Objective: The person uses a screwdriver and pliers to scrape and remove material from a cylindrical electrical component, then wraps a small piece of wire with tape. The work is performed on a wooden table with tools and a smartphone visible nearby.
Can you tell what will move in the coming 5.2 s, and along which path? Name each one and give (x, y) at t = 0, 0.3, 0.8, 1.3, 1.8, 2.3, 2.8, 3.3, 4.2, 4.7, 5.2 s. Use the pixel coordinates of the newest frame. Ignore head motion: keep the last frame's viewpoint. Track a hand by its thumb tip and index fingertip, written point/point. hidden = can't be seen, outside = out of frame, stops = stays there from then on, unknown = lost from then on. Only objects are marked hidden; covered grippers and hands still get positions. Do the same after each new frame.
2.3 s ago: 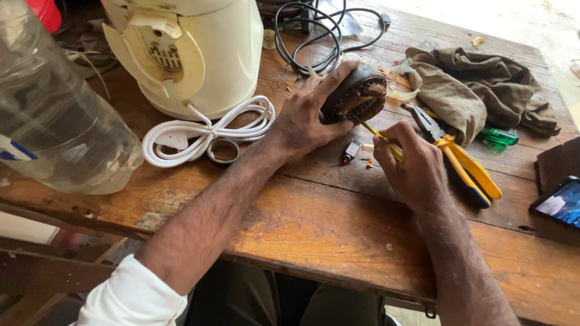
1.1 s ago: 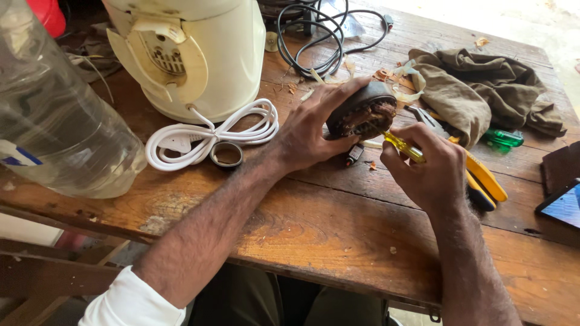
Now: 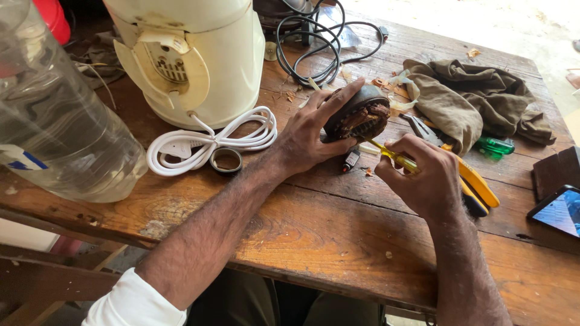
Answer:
cylindrical motor stator with copper windings: (359, 113) (355, 112) (352, 109) (348, 104) (350, 103) (349, 103) (347, 103) (349, 104) (348, 99) (348, 99) (342, 101)
yellow screwdriver: (391, 154) (387, 155) (387, 154) (379, 152) (374, 146) (375, 147) (376, 148) (377, 149) (375, 147) (375, 145) (360, 141)
left hand: (358, 147)/(359, 82) (354, 147)/(354, 83) (350, 142)/(348, 78) (346, 136)/(344, 73) (351, 133)/(345, 70) (354, 132)/(343, 69) (351, 133)/(342, 69) (351, 134)/(344, 72) (349, 129)/(339, 68) (351, 127)/(339, 67) (342, 118)/(335, 67)
right hand: (382, 160)/(390, 150) (380, 163)/(386, 153) (372, 153)/(378, 144) (366, 151)/(371, 141) (367, 147)/(372, 138) (369, 148)/(372, 138) (368, 147)/(372, 139) (369, 147)/(371, 138) (368, 143)/(371, 137) (367, 144)/(370, 135) (354, 148)/(357, 132)

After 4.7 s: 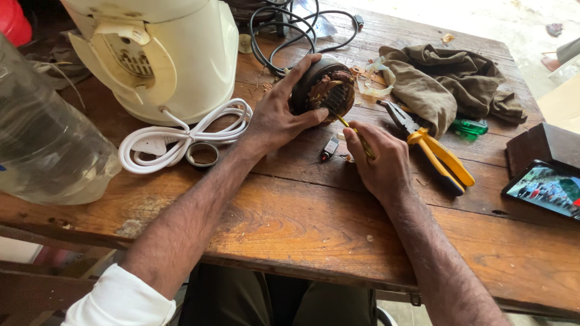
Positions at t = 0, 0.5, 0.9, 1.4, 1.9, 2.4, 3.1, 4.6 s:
cylindrical motor stator with copper windings: (325, 88) (320, 91) (324, 95) (330, 106) (327, 103) (324, 102) (322, 97) (314, 89)
yellow screwdriver: (354, 132) (340, 130) (379, 126) (365, 144) (363, 143) (359, 139) (355, 136) (350, 124)
left hand: (330, 116)/(315, 56) (321, 107)/(311, 57) (327, 119)/(317, 59) (329, 136)/(321, 75) (331, 131)/(317, 75) (330, 130)/(307, 77) (326, 128)/(307, 72) (321, 118)/(294, 64)
right hand: (347, 131)/(350, 123) (334, 136)/(337, 121) (375, 125)/(379, 119) (354, 144)/(361, 132) (354, 146)/(361, 133) (348, 143)/(354, 130) (346, 139)/(349, 129) (347, 118)/(337, 129)

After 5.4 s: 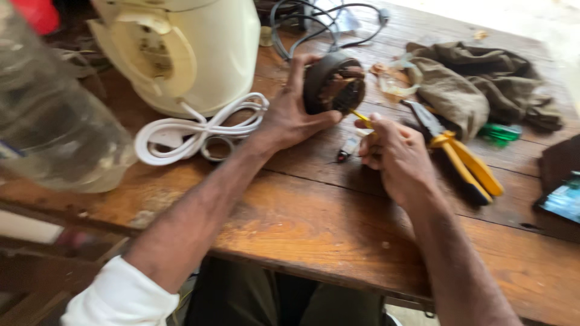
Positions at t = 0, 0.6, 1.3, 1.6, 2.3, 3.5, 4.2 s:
yellow screwdriver: (365, 120) (359, 121) (361, 123) (362, 125) (396, 130) (389, 133) (388, 134)
left hand: (344, 116)/(317, 61) (332, 117)/(309, 61) (337, 119)/(314, 58) (338, 119)/(313, 58) (334, 125)/(322, 62) (342, 109)/(322, 54) (342, 116)/(336, 60)
right hand: (375, 116)/(356, 128) (368, 117)/(349, 126) (371, 117)/(351, 125) (372, 117)/(352, 125) (400, 120)/(399, 119) (382, 115)/(386, 111) (382, 115)/(387, 111)

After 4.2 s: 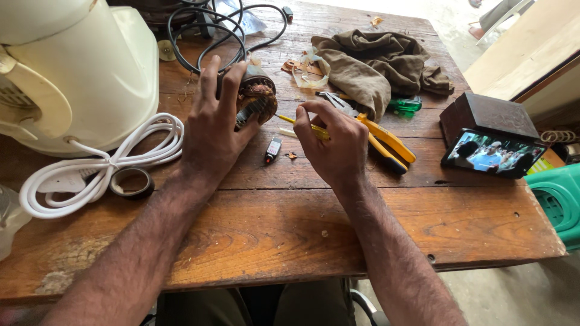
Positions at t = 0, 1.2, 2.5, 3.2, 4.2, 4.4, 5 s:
left hand: (267, 118)/(243, 65) (264, 113)/(226, 61) stops

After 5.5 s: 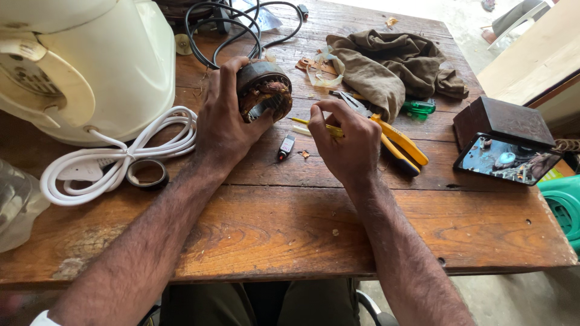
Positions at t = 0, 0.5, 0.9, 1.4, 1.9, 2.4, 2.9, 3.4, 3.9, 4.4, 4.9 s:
yellow screwdriver: (325, 128) (326, 127) (326, 128) (326, 128) (327, 127) (327, 127) (326, 127) (326, 127) (326, 127) (315, 126) (312, 123)
left hand: (275, 111)/(244, 61) (277, 110)/(244, 61) (277, 108)/(244, 61) (275, 107)/(243, 60) (274, 108)/(244, 61) (272, 108)/(243, 61) (273, 109)/(243, 61) (272, 109)/(243, 62) (283, 119)/(247, 61) stops

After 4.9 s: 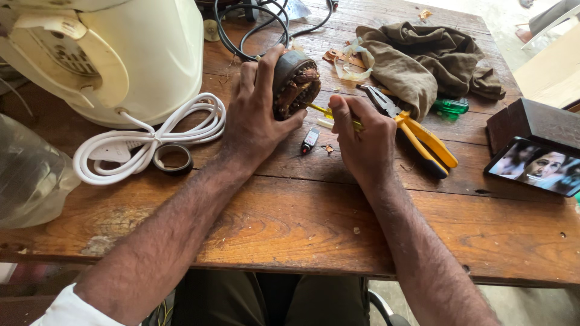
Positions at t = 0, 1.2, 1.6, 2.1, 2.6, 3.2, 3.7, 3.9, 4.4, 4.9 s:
cylindrical motor stator with copper windings: (295, 84) (293, 81) (287, 82) stops
yellow screwdriver: (336, 117) (334, 120) (334, 119) (333, 116) (327, 114) stops
left hand: (308, 115)/(278, 47) (306, 95)/(279, 42) (294, 88)/(272, 44) (300, 90)/(278, 42) (294, 93)/(276, 42) (294, 92)/(281, 42) (292, 91)/(276, 42) stops
right hand: (333, 100)/(333, 104) (320, 117)/(324, 113) (322, 114)/(323, 110) (325, 109)/(325, 123) (331, 106)/(322, 127) (331, 105)/(322, 129) (336, 103)/(320, 126) (327, 107)/(321, 124) (335, 101)/(320, 126) (332, 105)/(318, 128)

